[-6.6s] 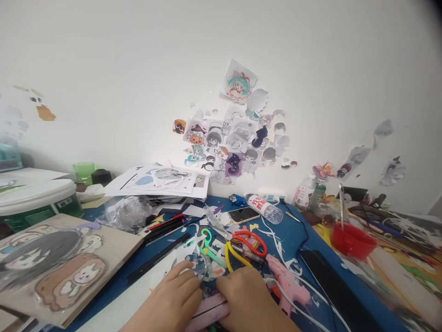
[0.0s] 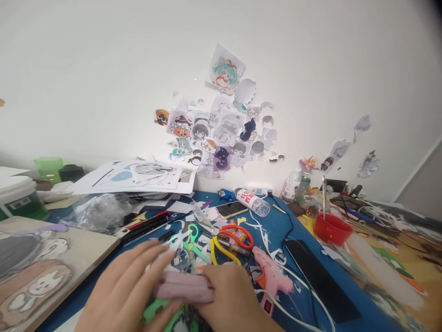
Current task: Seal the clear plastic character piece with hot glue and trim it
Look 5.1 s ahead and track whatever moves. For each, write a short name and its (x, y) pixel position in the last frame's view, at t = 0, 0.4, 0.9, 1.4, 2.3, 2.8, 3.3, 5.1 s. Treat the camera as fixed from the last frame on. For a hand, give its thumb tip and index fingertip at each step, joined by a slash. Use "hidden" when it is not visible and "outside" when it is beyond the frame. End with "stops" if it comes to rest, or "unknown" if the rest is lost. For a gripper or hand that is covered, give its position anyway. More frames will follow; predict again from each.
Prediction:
pink handheld heat sealer: (185, 287) (208, 265) (217, 234) (205, 249) (205, 249) (205, 249) (205, 249) (195, 253)
clear plastic character piece: (185, 315) (179, 268) (179, 263) (183, 263) (190, 282) (188, 286) (192, 289) (178, 268)
right hand: (195, 298)/(201, 300) (196, 296)/(205, 289) (219, 249)/(224, 232) (209, 263)/(208, 271) (201, 268)/(201, 270) (209, 260)/(208, 264) (210, 259)/(209, 264) (202, 262)/(202, 267)

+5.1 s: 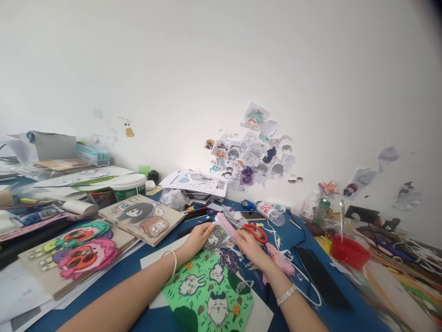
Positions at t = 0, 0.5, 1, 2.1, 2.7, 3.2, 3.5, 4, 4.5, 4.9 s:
pink handheld heat sealer: (229, 229) (226, 230) (229, 232) (228, 234) (229, 238) (229, 239) stops
clear plastic character piece: (217, 238) (216, 240) (215, 239) (229, 220) (230, 222) (229, 231) (224, 251) (223, 261) stops
left hand: (217, 229)/(217, 228) (219, 229)/(218, 228) (218, 226)/(218, 224) (223, 238)/(219, 227) (223, 239)/(221, 242) (221, 241)/(221, 238) (214, 241)/(216, 241) (218, 236)/(214, 235) (215, 234)/(216, 238) (217, 239)/(214, 240)
right hand: (233, 233)/(232, 240) (230, 236)/(231, 242) (232, 238)/(231, 238) (239, 235)/(241, 239) (238, 237)/(241, 236) (234, 244)/(239, 240) (235, 243)/(237, 244) (236, 240)/(236, 237) (240, 239)/(241, 242) (238, 241)/(240, 242)

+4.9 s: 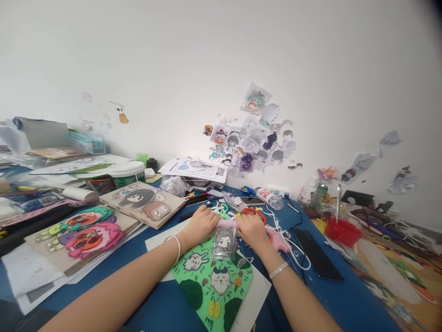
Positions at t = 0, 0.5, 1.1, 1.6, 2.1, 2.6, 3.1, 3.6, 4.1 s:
pink handheld heat sealer: (228, 223) (227, 225) (231, 218) (233, 210) (237, 208) (237, 210) (231, 214) stops
clear plastic character piece: (224, 243) (224, 242) (229, 235) (229, 232) (229, 227) (229, 229) (230, 234) stops
left hand: (217, 221)/(214, 223) (221, 226)/(213, 225) (222, 227)/(226, 226) (224, 229)/(227, 230) (222, 226)/(227, 224) stops
right hand: (238, 224)/(239, 224) (235, 226)/(238, 224) (238, 222)/(242, 220) (239, 221)/(243, 215) (241, 216)/(246, 212) (241, 215)/(246, 210) (240, 217)/(242, 213) (241, 218)/(242, 217) (241, 219)/(241, 213)

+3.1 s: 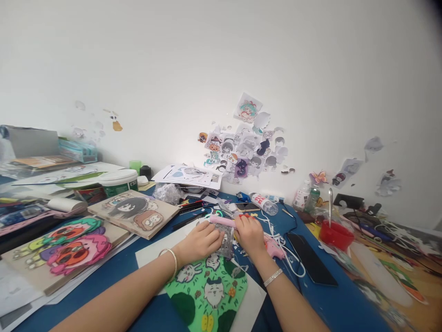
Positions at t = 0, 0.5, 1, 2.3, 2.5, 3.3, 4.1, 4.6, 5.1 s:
pink handheld heat sealer: (226, 221) (225, 221) (224, 220) (226, 222) (226, 223) (225, 222) (225, 226) (223, 227) (220, 231)
left hand: (219, 238)/(223, 236) (219, 236)/(223, 234) (216, 236)/(221, 234) (216, 232)/(221, 231) (215, 230)/(220, 229) (216, 232)/(221, 231) (213, 226)/(217, 224) (213, 226)/(218, 224) (212, 232)/(214, 233)
right hand: (234, 224)/(236, 220) (236, 225)/(237, 224) (236, 226)/(236, 220) (233, 227)/(236, 219) (233, 226)/(235, 223) (235, 226)/(236, 225) (233, 227)/(235, 228) (231, 228)/(235, 227) (229, 235)/(231, 232)

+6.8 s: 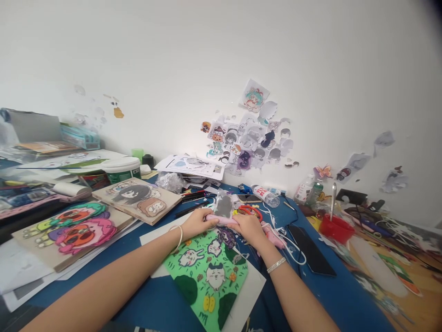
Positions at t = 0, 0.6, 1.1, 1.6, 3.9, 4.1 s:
clear plastic character piece: (224, 205) (224, 205) (227, 210) (222, 235) (226, 204) (227, 205)
left hand: (218, 219)/(212, 222) (218, 221)/(213, 221) (220, 221)/(215, 218) (213, 218)/(217, 216) outside outside
right hand: (227, 225)/(234, 224) (227, 225)/(235, 224) (230, 224)/(234, 221) (235, 219)/(236, 220) (231, 225)/(233, 221) (230, 224)/(234, 225)

